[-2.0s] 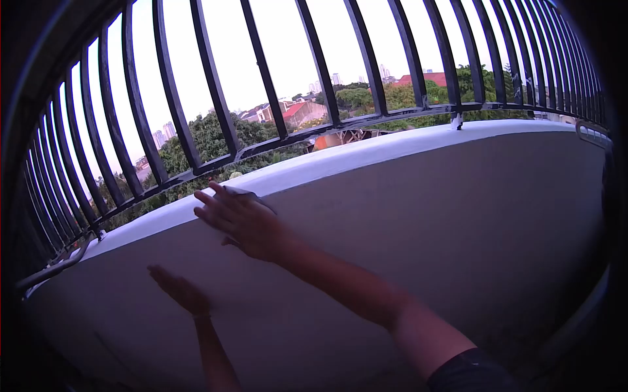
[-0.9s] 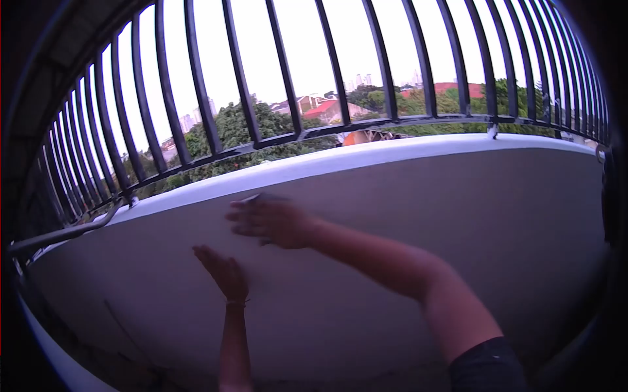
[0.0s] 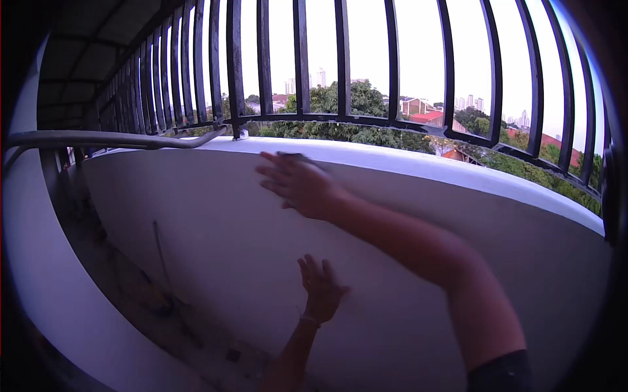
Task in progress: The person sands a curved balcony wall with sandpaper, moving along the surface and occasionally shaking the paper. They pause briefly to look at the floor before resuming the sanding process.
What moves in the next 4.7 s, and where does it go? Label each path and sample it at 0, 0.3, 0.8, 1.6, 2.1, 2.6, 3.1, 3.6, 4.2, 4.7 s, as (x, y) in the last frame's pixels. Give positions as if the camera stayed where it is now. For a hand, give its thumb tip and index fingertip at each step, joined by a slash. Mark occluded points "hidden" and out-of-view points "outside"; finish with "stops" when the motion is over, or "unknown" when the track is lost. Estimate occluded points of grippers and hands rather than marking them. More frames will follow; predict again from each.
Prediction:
folded gray sandpaper: (299, 164) (298, 170) (547, 232) (450, 278) (440, 287) (414, 238) (394, 211) (463, 236) (499, 267) (492, 286)
left hand: (349, 289)/(325, 261) (349, 288)/(323, 261) (347, 288)/(324, 260) (342, 289)/(313, 260) (341, 286)/(311, 258) (338, 285)/(307, 259) (257, 203)/(235, 209) (246, 205)/(231, 215) stops
right hand: (282, 206)/(262, 182) (285, 213)/(267, 188) (529, 262)/(515, 252) (439, 289)/(410, 276) (428, 292)/(403, 278) (391, 239)/(378, 208) (382, 204)/(414, 206) (453, 230)/(482, 232) (487, 268)/(504, 277) (465, 287)/(481, 283)

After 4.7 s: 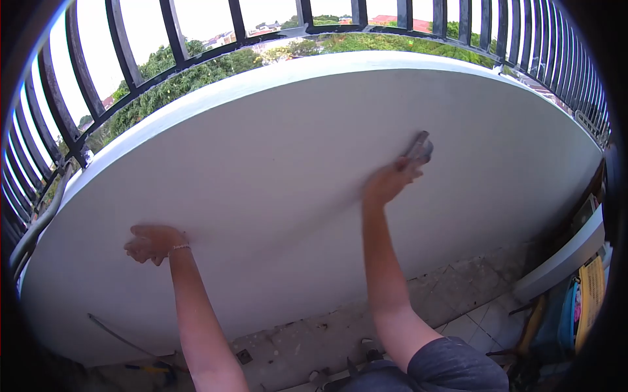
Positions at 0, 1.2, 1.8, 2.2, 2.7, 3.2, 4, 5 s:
folded gray sandpaper: (418, 150) (434, 208) (407, 213) (428, 223) (428, 231) (356, 134) (315, 153) (281, 232)
left hand: (133, 230)/(130, 249) (306, 157)/(316, 115) (416, 133)/(440, 104) (458, 104)/(476, 83) (400, 136)/(422, 105) (145, 205)/(114, 191) (116, 240)/(99, 243) (106, 247)/(94, 253)
right hand: (393, 163)/(405, 153) (460, 213)/(457, 203) (450, 215)/(440, 211) (462, 228)/(453, 237) (466, 238)/(470, 222) (391, 152)/(369, 150) (297, 174)/(255, 193) (277, 241)/(257, 236)

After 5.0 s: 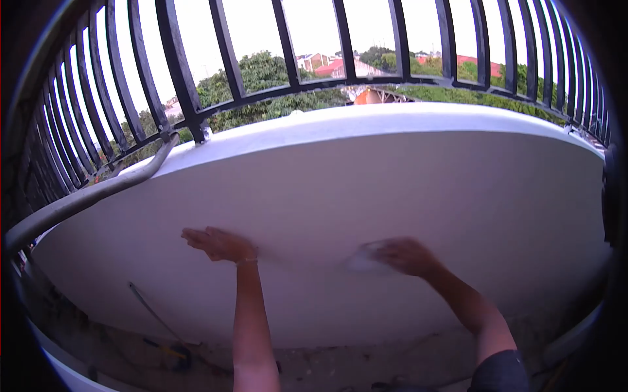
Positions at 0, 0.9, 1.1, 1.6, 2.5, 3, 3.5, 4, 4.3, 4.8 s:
folded gray sandpaper: (369, 257) (385, 355) (385, 355) (383, 358) (366, 363) (330, 371) (352, 351) (330, 294) (343, 243) (321, 237)
left hand: (206, 228)/(185, 230) (293, 298)/(275, 295) (362, 367)/(362, 365) (376, 367)/(376, 363) (388, 390)/(387, 375) (319, 387)/(330, 371) (340, 374)/(332, 332) (351, 292)/(313, 282) (367, 233)/(335, 235) (357, 222)/(324, 214)
right hand: (389, 261)/(375, 252) (417, 374)/(419, 377) (413, 385)/outside (423, 391)/outside (398, 377)/(398, 363) (329, 376)/(345, 355) (343, 349)/(360, 322) (394, 246)/(392, 235) (385, 183)/(372, 156) (380, 196)/(369, 163)

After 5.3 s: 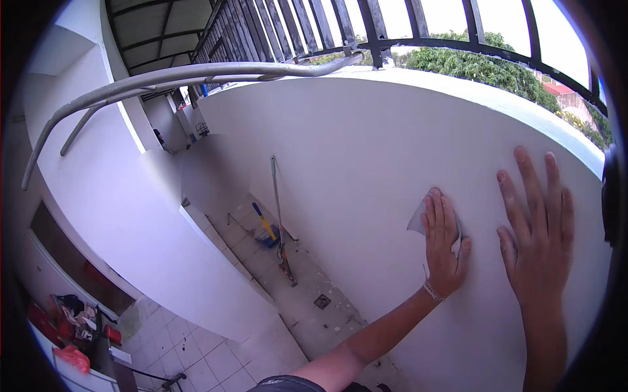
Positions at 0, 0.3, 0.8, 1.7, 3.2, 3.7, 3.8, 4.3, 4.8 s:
folded gray sandpaper: (430, 216) (430, 215) (401, 240) (432, 184) (390, 237) (390, 194) (382, 231) (404, 163) (434, 213)
left hand: (468, 233)/(442, 196) (467, 234)/(443, 197) (426, 238)/(400, 219) (483, 194)/(448, 143) (399, 217)/(381, 198) (414, 173)/(388, 144) (394, 209)/(374, 193) (438, 146)/(411, 106) (483, 211)/(469, 160)
right hand: (503, 224)/(506, 171) (501, 231)/(502, 179) (504, 233)/(503, 182) (503, 233)/(505, 181) (507, 229)/(505, 181) (511, 229)/(509, 184) (510, 228)/(508, 181) (509, 230)/(508, 184) (508, 234)/(505, 188)

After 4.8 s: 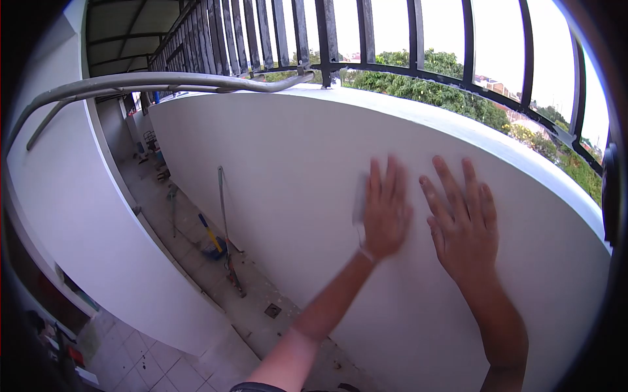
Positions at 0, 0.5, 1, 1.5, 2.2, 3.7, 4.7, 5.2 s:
folded gray sandpaper: (369, 206) (344, 232) (300, 135) (384, 158) (417, 211) (390, 234) (288, 163) (325, 208)
left hand: (412, 203)/(397, 163) (373, 229)/(350, 204) (320, 117)/(299, 98) (436, 160)/(438, 111) (460, 230)/(471, 194) (432, 248)/(434, 212) (309, 143)/(296, 120) (361, 208)/(350, 179)
right hand: (435, 218)/(427, 181) (432, 216)/(424, 181) (441, 217)/(435, 188) (445, 225)/(466, 203) (454, 232)/(487, 205) (503, 319)/(532, 317) (378, 171)/(361, 133) (379, 201)/(362, 171)

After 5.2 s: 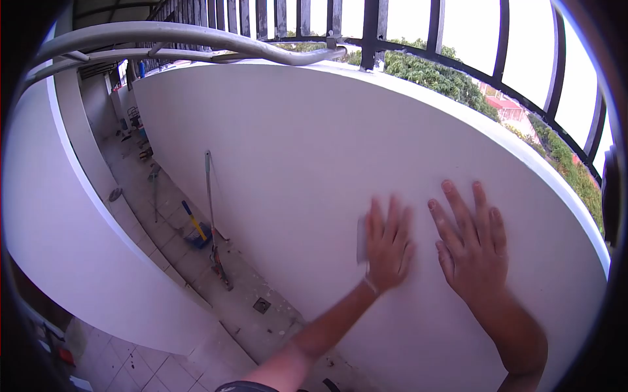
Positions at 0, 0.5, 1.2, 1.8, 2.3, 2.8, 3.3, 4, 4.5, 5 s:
folded gray sandpaper: (369, 238) (325, 238) (313, 231) (299, 118) (388, 264) (335, 146) (336, 153) (378, 185) (322, 129) (365, 132)
left hand: (414, 240)/(406, 204) (345, 220)/(317, 203) (316, 210)/(296, 195) (312, 86)/(296, 59) (422, 250)/(387, 221) (326, 129)/(299, 110) (377, 147)/(329, 122) (383, 186)/(369, 155) (336, 135)/(310, 117) (367, 138)/(328, 109)
right hand: (448, 241)/(437, 204) (450, 244)/(440, 207) (443, 256)/(436, 225) (462, 243)/(450, 218) (457, 247)/(450, 218) (462, 244)/(459, 218) (459, 247)/(458, 220) stops

